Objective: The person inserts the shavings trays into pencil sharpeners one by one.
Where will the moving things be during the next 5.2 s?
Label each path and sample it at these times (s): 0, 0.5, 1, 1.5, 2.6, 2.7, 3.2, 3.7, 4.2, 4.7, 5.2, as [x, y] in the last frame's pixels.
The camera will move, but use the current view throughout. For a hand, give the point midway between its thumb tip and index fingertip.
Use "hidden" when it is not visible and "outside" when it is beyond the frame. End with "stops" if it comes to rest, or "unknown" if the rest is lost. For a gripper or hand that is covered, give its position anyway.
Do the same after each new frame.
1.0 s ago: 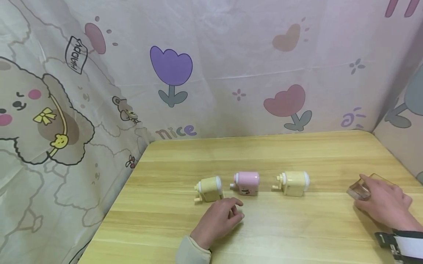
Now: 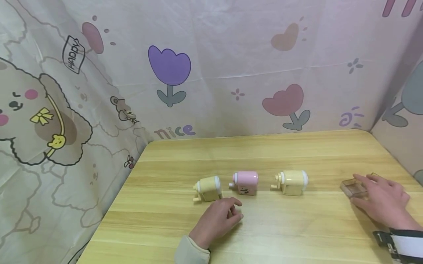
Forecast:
clear pinkish shavings tray: [354, 188] [347, 190] [334, 200] [315, 213] [297, 218] [297, 218] [297, 218] [296, 218] [289, 218] [283, 213] [277, 210]
pink pencil sharpener: [246, 183] [246, 183] [246, 183] [246, 183] [247, 183] [247, 184] [246, 201] stops
left hand: [238, 214] [238, 213] [238, 210] [240, 205] [245, 182] [245, 184] [245, 201] stops
right hand: [355, 188] [351, 192] [338, 203] [317, 218] [298, 222] [298, 222] [298, 222] [297, 223] [290, 221] [283, 217] [276, 213]

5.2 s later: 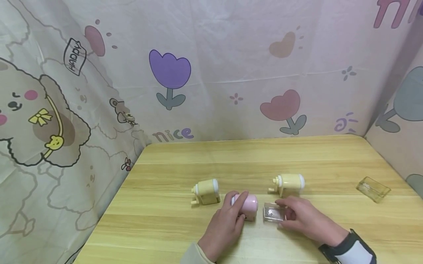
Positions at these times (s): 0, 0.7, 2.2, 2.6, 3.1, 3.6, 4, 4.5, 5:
clear pinkish shavings tray: [275, 213] [266, 211] [262, 212] [261, 212] [260, 213] [259, 213] [259, 214] [258, 214] hidden
right hand: [274, 215] [267, 214] [256, 215] [255, 215] [252, 218] [252, 218] [251, 219] [248, 216] [247, 212]

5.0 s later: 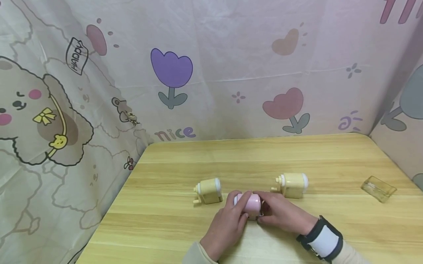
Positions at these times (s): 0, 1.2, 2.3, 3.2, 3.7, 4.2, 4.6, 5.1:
pink pencil sharpener: [249, 205] [248, 204] [248, 205] [245, 186] stops
left hand: [247, 205] [247, 205] [247, 205] [244, 183] [241, 184] [250, 217] [246, 220] [246, 220]
right hand: [250, 212] [248, 209] [248, 211] [283, 211] [323, 202] [373, 185] [387, 195] [385, 191]

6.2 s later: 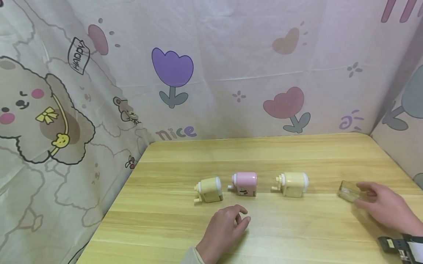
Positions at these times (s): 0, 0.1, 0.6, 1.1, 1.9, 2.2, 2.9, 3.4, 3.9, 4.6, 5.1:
clear yellow shavings tray: [353, 194] [347, 195] [328, 216] [325, 216] [324, 215] [324, 215] [323, 213] [323, 214] [323, 215] [303, 219] [287, 217]
yellow pencil sharpener: [293, 184] [293, 184] [293, 184] [293, 184] [294, 184] [293, 187] [265, 215] stops
left hand: [245, 220] [245, 220] [245, 220] [264, 219] [290, 182] [285, 184] [258, 213] stops
right hand: [355, 194] [349, 196] [331, 215] [327, 218] [327, 218] [326, 218] [324, 217] [325, 217] [324, 217] [306, 221] [289, 221]

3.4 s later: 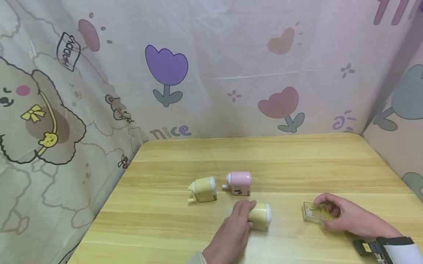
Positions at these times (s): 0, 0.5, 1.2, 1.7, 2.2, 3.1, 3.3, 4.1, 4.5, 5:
clear yellow shavings tray: [316, 213] [316, 214] [297, 219] [281, 217] [279, 218] [275, 220] stops
right hand: [318, 216] [317, 216] [299, 221] [283, 220] [280, 221] [272, 221] [271, 222] [268, 221] stops

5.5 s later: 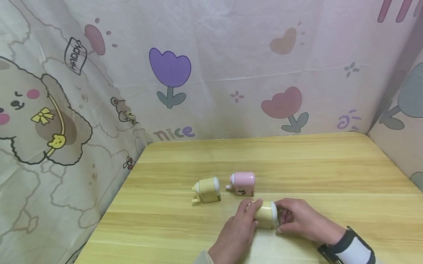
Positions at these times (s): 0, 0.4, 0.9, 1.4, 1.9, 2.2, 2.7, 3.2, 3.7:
yellow pencil sharpener: [263, 214] [263, 214] [263, 214] [263, 214] [263, 214] [263, 214] [263, 214] [267, 212] [281, 192]
left hand: [258, 213] [258, 212] [258, 213] [258, 213] [258, 213] [258, 213] [259, 214] [263, 211] [276, 190]
right hand: [271, 222] [268, 221] [267, 220] [265, 220] [264, 220] [264, 221] [265, 220] [286, 209] [298, 201]

